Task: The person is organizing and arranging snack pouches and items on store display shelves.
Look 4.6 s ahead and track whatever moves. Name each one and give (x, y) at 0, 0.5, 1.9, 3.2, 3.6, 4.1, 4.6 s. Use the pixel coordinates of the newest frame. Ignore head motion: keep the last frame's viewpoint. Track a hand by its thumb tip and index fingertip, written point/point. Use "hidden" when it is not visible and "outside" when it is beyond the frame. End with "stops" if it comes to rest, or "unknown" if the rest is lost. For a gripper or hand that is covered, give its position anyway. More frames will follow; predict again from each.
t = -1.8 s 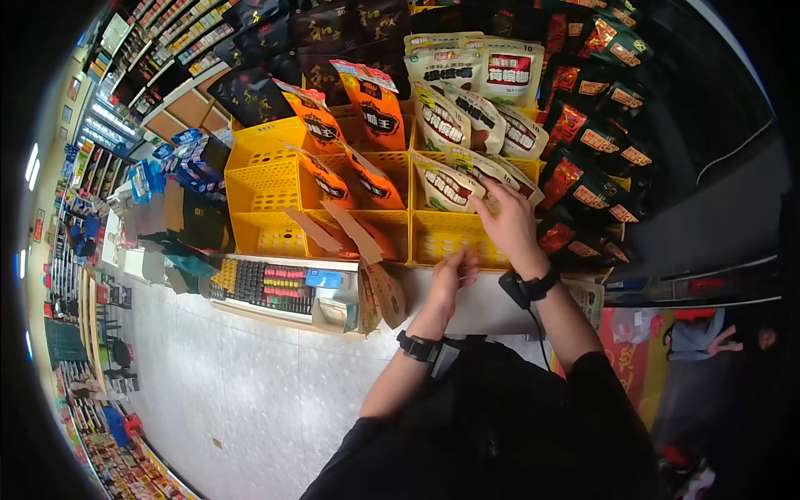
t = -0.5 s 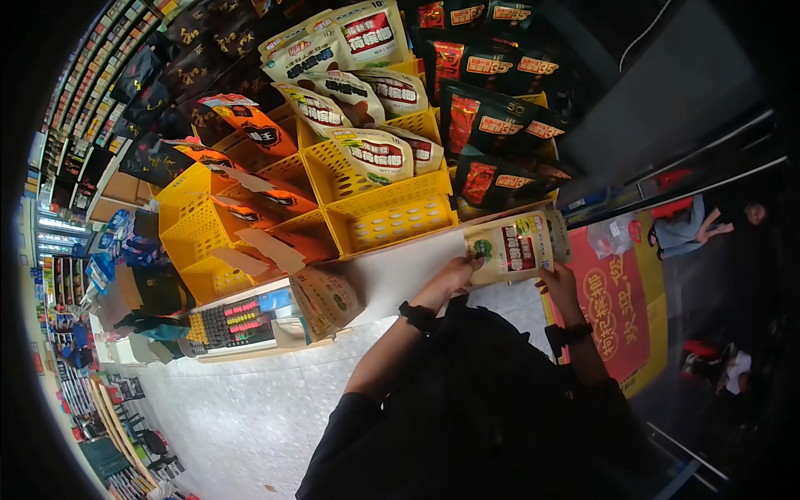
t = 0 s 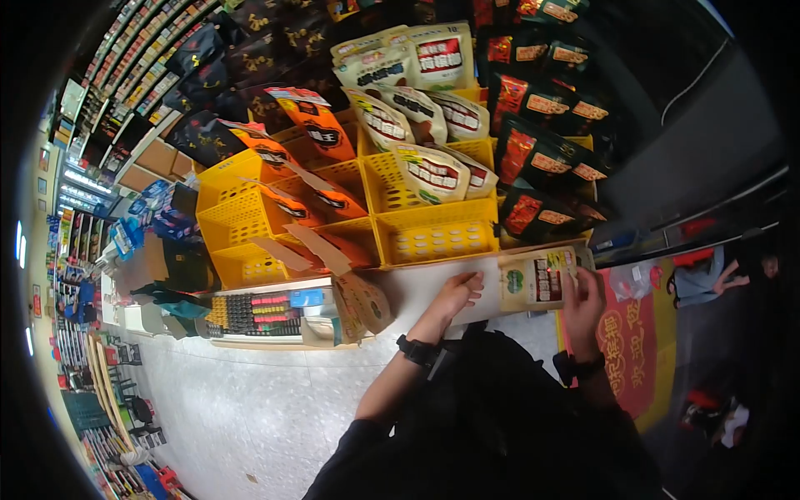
cream pouch with red label: (434, 172) (418, 189) (382, 295) stops
cream pouch with red label: (474, 174) (474, 174) (457, 173) (499, 285) stops
cream pouch with red label: (381, 121) (381, 121) (381, 121) (381, 121) (381, 121) (423, 125) (410, 291)
left hand: (481, 271)/(478, 274) (421, 237)/(437, 237) (366, 312)/(374, 302) (456, 279)/(456, 281) (436, 273)/(438, 267) (403, 277)/(414, 272) (398, 278)/(412, 275)
right hand: (564, 277)/(574, 267) (455, 187)/(455, 181) (478, 179)/(486, 160) (540, 287)/(559, 268) (444, 163)/(455, 140) (468, 163)/(465, 161) (441, 309)/(434, 302)

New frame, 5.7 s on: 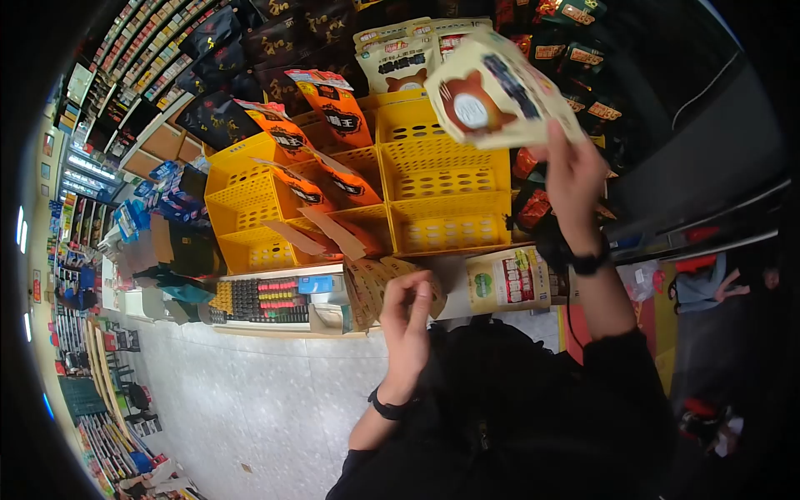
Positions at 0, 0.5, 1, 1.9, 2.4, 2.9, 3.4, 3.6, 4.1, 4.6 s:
cream pouch with brown bear: (498, 95) (503, 274) (479, 268) (487, 283) stops
cream pouch with red label: (477, 105) (477, 105) (477, 105) (511, 221) (484, 271) (480, 271) (491, 181) (480, 112) (476, 106) (480, 103)
left hand: (426, 286)/(411, 266) (499, 283)/(481, 266) (481, 282)/(472, 271) (448, 272)/(445, 263) (463, 287)/(453, 277) (472, 280)/(453, 274) (480, 224)/(458, 210) (470, 128)/(465, 121) (457, 91)/(468, 96) (467, 177)/(470, 180)
right hand: (562, 139)/(553, 133) (534, 287)/(524, 286) (524, 264)/(537, 246) (545, 228)/(539, 219) (531, 270)/(539, 254) (507, 277)/(508, 271) (545, 191)/(538, 176) (537, 124)/(529, 110) (495, 93)/(491, 84) (520, 154)/(525, 133)

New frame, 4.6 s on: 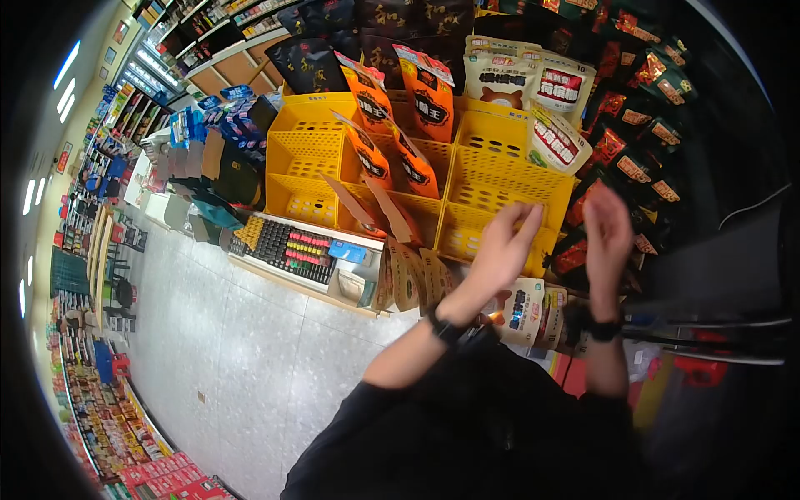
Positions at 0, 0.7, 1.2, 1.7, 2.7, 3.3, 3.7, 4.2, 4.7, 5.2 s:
cream pouch with red label: (419, 278) (419, 278) (419, 278) (419, 278) hidden hidden hidden (417, 279) (470, 263) (512, 120)
cream pouch with red label: (438, 279) (437, 282) (462, 283) (543, 147) (537, 134) (535, 131) stops
cream pouch with red label: (556, 141) (556, 141) (556, 141) (556, 141) (556, 141) (566, 144) (572, 151) stops
left hand: (535, 206)/(533, 209) (405, 272)/(424, 281) (427, 262)/(444, 264) (500, 165)/(502, 155) (525, 111)/(537, 120) unknown
right hand: (585, 202)/(596, 185) (435, 321)/(427, 272) (481, 290)/(476, 257) (580, 164)/(578, 147) (556, 142)/(563, 149) (585, 145)/(589, 153) (589, 156)/(601, 149) (412, 297)/(433, 290) (493, 269)/(501, 277) (557, 125)/(557, 119)

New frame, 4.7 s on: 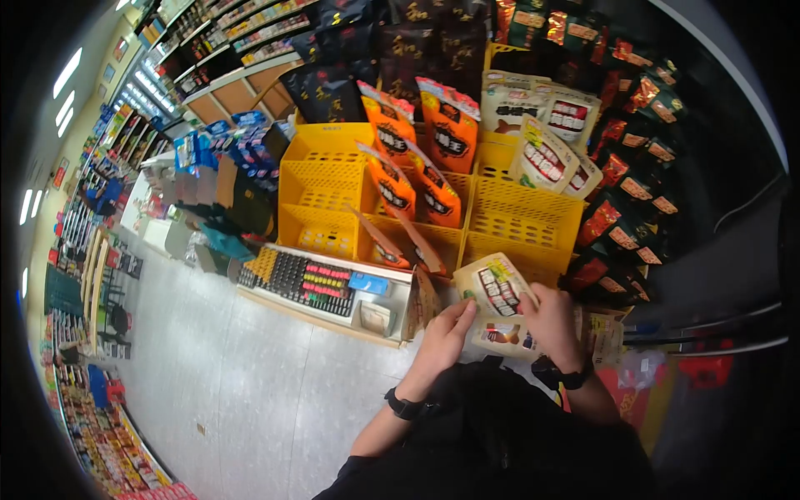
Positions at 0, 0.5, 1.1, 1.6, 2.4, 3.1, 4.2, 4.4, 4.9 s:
cream pouch with red label: (496, 287) (536, 152) (511, 154) stops
cream pouch with brown bear: (506, 335) (506, 335) (506, 335) (506, 335) (521, 327) (558, 245) (558, 223) stops
left hand: (472, 302)/(471, 301) (536, 195)/(517, 176) (514, 157)/(508, 157) (505, 230)/(510, 231) (503, 296)/(479, 299) (530, 224)/(521, 220) (516, 221)/(521, 230) (488, 272)/(498, 277) (404, 307)/(418, 309)
right hand: (523, 291)/(530, 298) (578, 157)/(577, 150) (529, 139)/(529, 134) (576, 253)/(580, 248) (555, 326)/(556, 322) (594, 267)/(593, 256) (583, 279)/(591, 262) (544, 311)/(549, 294) (431, 338)/(423, 309)

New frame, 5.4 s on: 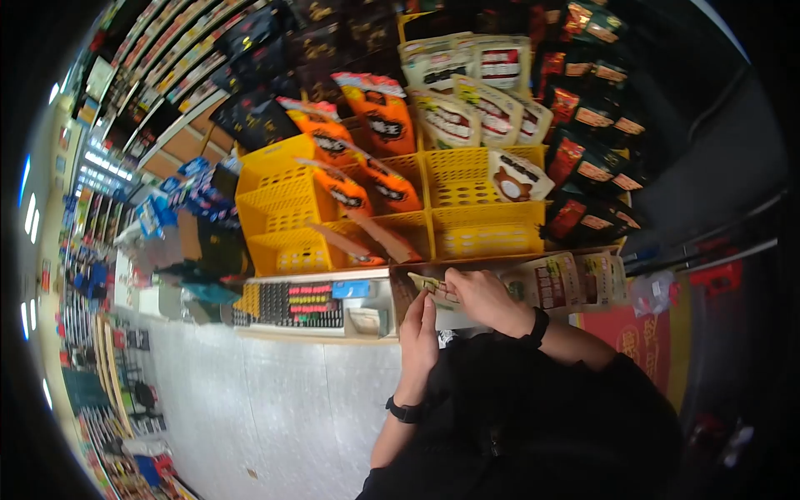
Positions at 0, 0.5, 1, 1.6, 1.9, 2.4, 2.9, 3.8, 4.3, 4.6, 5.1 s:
cream pouch with red label: (545, 282) (545, 282) (545, 282) (545, 282) (541, 286) (526, 264) (469, 171) (463, 185) stops
cream pouch with red label: (435, 289) (495, 214) (487, 178) (495, 174) stops
cream pouch with red label: (401, 297) (401, 297) (401, 297) (401, 297) (401, 297) (401, 297) (401, 297) (401, 297) (398, 316) (412, 321) (520, 233)
left hand: (426, 297)/(428, 287) (463, 223)/(469, 207) (456, 166)/(468, 165) (468, 235)/(482, 243) (500, 271)/(500, 283) (490, 273)/(478, 268) (466, 184)/(452, 177) (438, 302)/(445, 305) (421, 328)/(420, 333) (428, 328)/(424, 330) (510, 255)/(496, 243)
right hand: (457, 286)/(454, 281) (523, 221)/(524, 219) (506, 170)/(505, 167) (561, 247)/(567, 240) (561, 289)/(577, 275) (556, 269)/(555, 261) (496, 174)/(492, 163) (420, 262)/(402, 246) (404, 289)/(403, 289) (442, 298)/(439, 300) (560, 240)/(557, 233)

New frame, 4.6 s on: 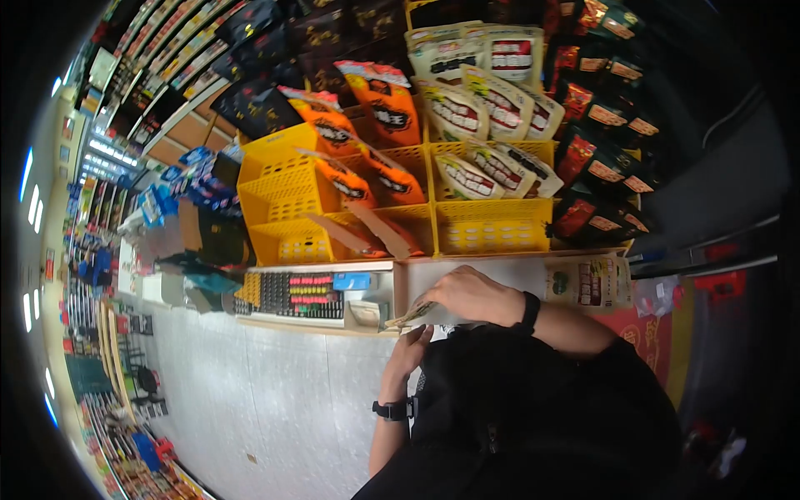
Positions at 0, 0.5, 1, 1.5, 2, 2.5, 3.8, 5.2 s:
cream pouch with red label: (582, 281) (582, 281) (582, 281) (589, 282) (578, 286) (544, 281) (500, 224) (500, 224)
cream pouch with red label: (412, 316) (526, 233) (526, 222) stops
cream pouch with green print: (622, 281) (622, 281) (622, 281) (622, 281) (622, 281) (622, 281) (608, 280) (503, 236)
left hand: (428, 324)/(425, 324) (515, 254)/(501, 240) (508, 217)/(505, 216) (499, 237)/(502, 239) (554, 277)/(553, 288) (491, 283)/(503, 285) (503, 259)/(508, 260) (476, 271)/(460, 240)
right hand: (443, 296)/(440, 297) (567, 243)/(564, 236) (552, 230)/(550, 223) (607, 262)/(614, 261) (603, 294)/(604, 292) (578, 288)/(578, 281) (619, 288)/(626, 287) (542, 261)/(542, 252)

